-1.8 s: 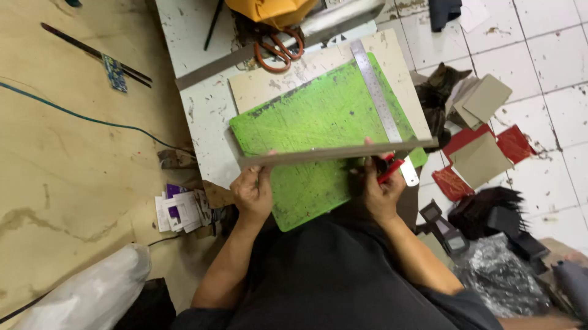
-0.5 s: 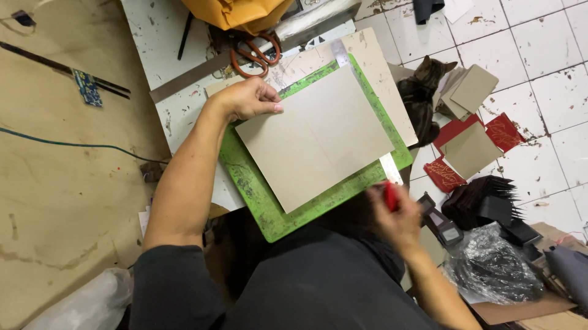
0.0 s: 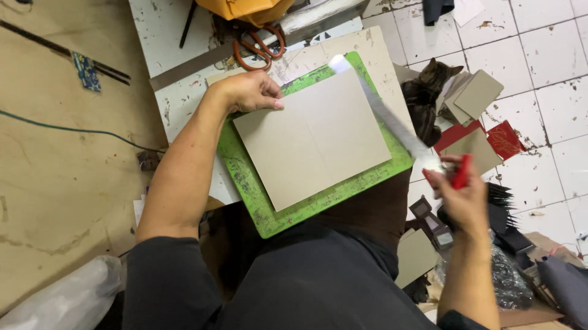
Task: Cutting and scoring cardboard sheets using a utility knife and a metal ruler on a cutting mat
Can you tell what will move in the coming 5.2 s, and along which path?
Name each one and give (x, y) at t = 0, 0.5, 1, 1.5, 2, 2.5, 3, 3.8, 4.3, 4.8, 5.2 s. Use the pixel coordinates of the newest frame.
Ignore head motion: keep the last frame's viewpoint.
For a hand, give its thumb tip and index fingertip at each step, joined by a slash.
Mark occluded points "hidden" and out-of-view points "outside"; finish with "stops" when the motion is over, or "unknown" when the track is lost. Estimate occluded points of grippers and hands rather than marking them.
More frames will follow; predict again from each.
red utility knife: (462, 171) (418, 196) (402, 183) (393, 181) (387, 181) (384, 181) (351, 206) (335, 203) stops
metal ruler: (388, 117) (355, 127) (347, 121) (343, 119) (346, 119) (346, 118) (308, 127) (299, 126) stops
left hand: (281, 108)/(280, 107) (284, 107)/(277, 107) (222, 138)/(211, 125) (223, 137)/(219, 126) (307, 149)/(287, 109) (313, 167)/(293, 110) (306, 171)/(286, 119) (314, 172)/(288, 103) stops
right hand: (429, 174)/(440, 159) (389, 188)/(392, 178) (388, 178)/(391, 167) (378, 179)/(383, 166) (374, 185)/(384, 166) (369, 186)/(382, 162) (339, 208)/(342, 184) (332, 208)/(333, 179) (330, 209)/(334, 180) (333, 208)/(333, 180) (329, 205)/(329, 179)

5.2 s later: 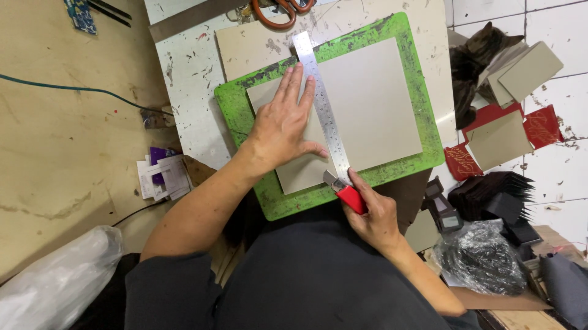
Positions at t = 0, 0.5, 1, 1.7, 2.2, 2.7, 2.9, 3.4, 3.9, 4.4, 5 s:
red utility knife: (349, 196) (347, 196) (399, 164) (331, 87) (341, 127) (390, 171) (344, 102) (333, 103) (369, 199) (327, 83) (365, 206)
metal ruler: (324, 112) (323, 112) (330, 123) (327, 124) (328, 121) (328, 123) stops
left hand: (329, 163)/(312, 80) (340, 165)/(310, 84) (338, 168)/(315, 88) (337, 169)/(316, 87) (339, 163)/(320, 84) (341, 166)/(319, 83) (340, 167)/(319, 85) (343, 166)/(321, 87) stops
right hand: (343, 199)/(347, 172) (345, 201)/(349, 175) (391, 179)/(402, 145) (344, 124)/(339, 86) (339, 165)/(349, 126) (401, 214)/(404, 172) (356, 141)/(353, 101) (328, 157)/(341, 100) (396, 251)/(377, 199) (340, 121)/(334, 84) (376, 253)/(374, 211)

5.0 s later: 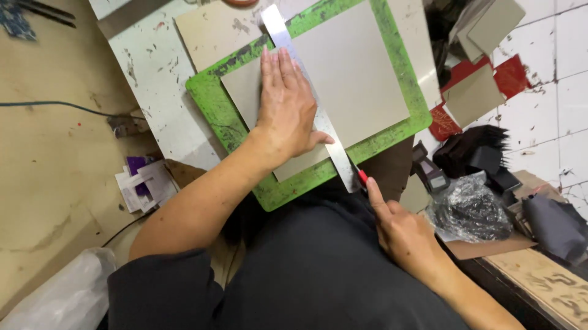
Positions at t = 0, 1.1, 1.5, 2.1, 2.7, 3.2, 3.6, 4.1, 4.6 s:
red utility knife: (363, 177) (330, 108) (371, 162) (304, 61) (369, 160) (304, 60) (352, 157) (340, 98) (308, 71)
right hand: (380, 221)/(373, 180) (352, 155)/(338, 107) (403, 213)/(378, 160) (323, 99)/(309, 60) (399, 208)/(374, 160) (326, 100)/(312, 58) (373, 202)/(359, 158) (359, 138)/(344, 91) (320, 121)/(313, 66)

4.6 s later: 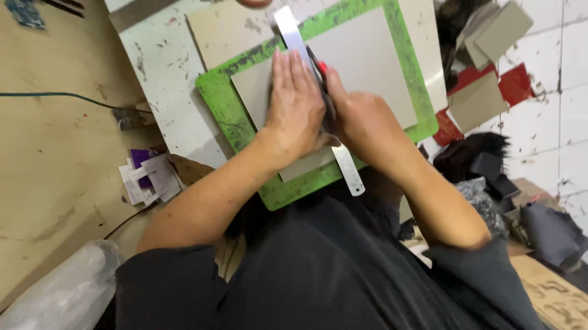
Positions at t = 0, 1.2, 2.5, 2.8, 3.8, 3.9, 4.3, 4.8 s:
red utility knife: (322, 70) (333, 94) (345, 130) (365, 180) (361, 172) (366, 183) (334, 77) (342, 125)
right hand: (331, 121)/(328, 65) (324, 142)/(337, 87) (361, 175)/(351, 127) (387, 228)/(374, 181) (375, 216)/(369, 174) (381, 227)/(374, 186) (355, 120)/(343, 74) (361, 170)/(345, 120)

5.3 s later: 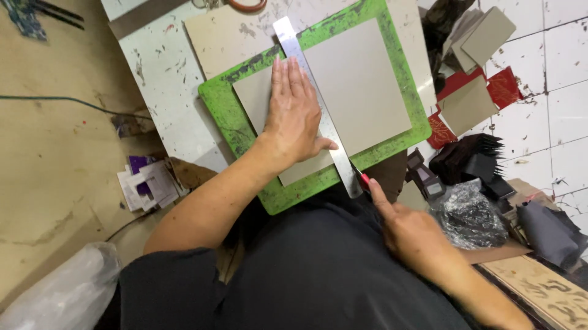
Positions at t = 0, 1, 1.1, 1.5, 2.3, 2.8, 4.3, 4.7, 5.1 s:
red utility knife: (365, 180) (365, 182) (369, 183) (313, 61) (404, 80) (497, 89) (452, 150) (412, 131) (355, 88)
metal ruler: (320, 107) (318, 110) (318, 110) (319, 115) (321, 113) (325, 120) (349, 103) (350, 83) (354, 82)
grey cardboard sheet: (324, 101) (323, 103) (324, 104) (320, 109) (299, 132) (330, 137) (292, 133) (302, 122) (302, 122)
wide grey cardboard pieces: hidden hidden hidden hidden (341, 85) (370, 83) (491, 43) stops
narrow grey cardboard piece: hidden hidden hidden hidden hidden hidden hidden (293, 107) (300, 117)
left hand: (338, 148)/(307, 71) (337, 151)/(303, 79) (334, 153)/(303, 78) (333, 155)/(302, 78) (335, 156)/(307, 76) (353, 160)/(315, 79) (277, 117)/(247, 84) (262, 115)/(233, 88) (255, 123)/(239, 116)
right hand: (391, 228)/(373, 181) (388, 226)/(372, 183) (397, 221)/(376, 180) (328, 98)/(320, 60) (388, 97)/(400, 93) (441, 101)/(451, 99) (403, 141)/(417, 151) (396, 136)/(416, 138) (331, 109)/(339, 97)

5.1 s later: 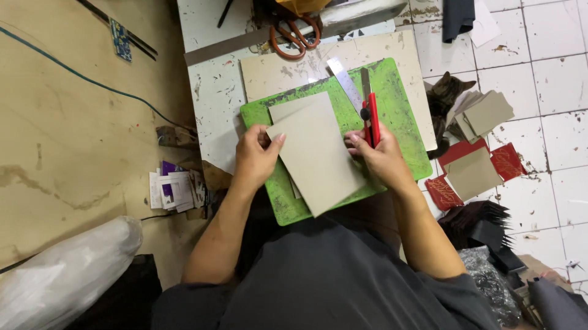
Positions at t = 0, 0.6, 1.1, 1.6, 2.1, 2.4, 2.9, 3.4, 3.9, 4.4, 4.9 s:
red utility knife: (371, 116) (400, 124) outside (513, 129) (380, 120) (392, 123) (392, 123) (392, 123) (392, 123) hidden hidden
narrow grey cardboard piece: (317, 156) (291, 169) (532, 123) (487, 114) (487, 114) (487, 114) (487, 114) hidden hidden hidden hidden
large grey cardboard sheet: (419, 260) (419, 260) (419, 260) (419, 260) (419, 260) (419, 260) (419, 260) (419, 260) (419, 260) (419, 260) (457, 286)
left hand: (284, 141)/(271, 134) (260, 144)/(259, 143) (279, 125)/(273, 127) (272, 121)/(266, 118) (283, 111)/(266, 92) (278, 119)/(257, 97) (280, 98)/(263, 78) (465, 190)/(486, 168) (515, 260)/(529, 245) (514, 265)/(509, 249) (512, 270)/(509, 255)
right hand: (349, 136)/(357, 128) (364, 140)/(373, 137) outside (495, 136)/(493, 143) (366, 138)/(389, 123) (332, 184)/(343, 162) (342, 161)/(353, 144) (498, 232)/(498, 226) (447, 267)/(451, 272) (418, 256)/(423, 239) (413, 260)/(409, 262)

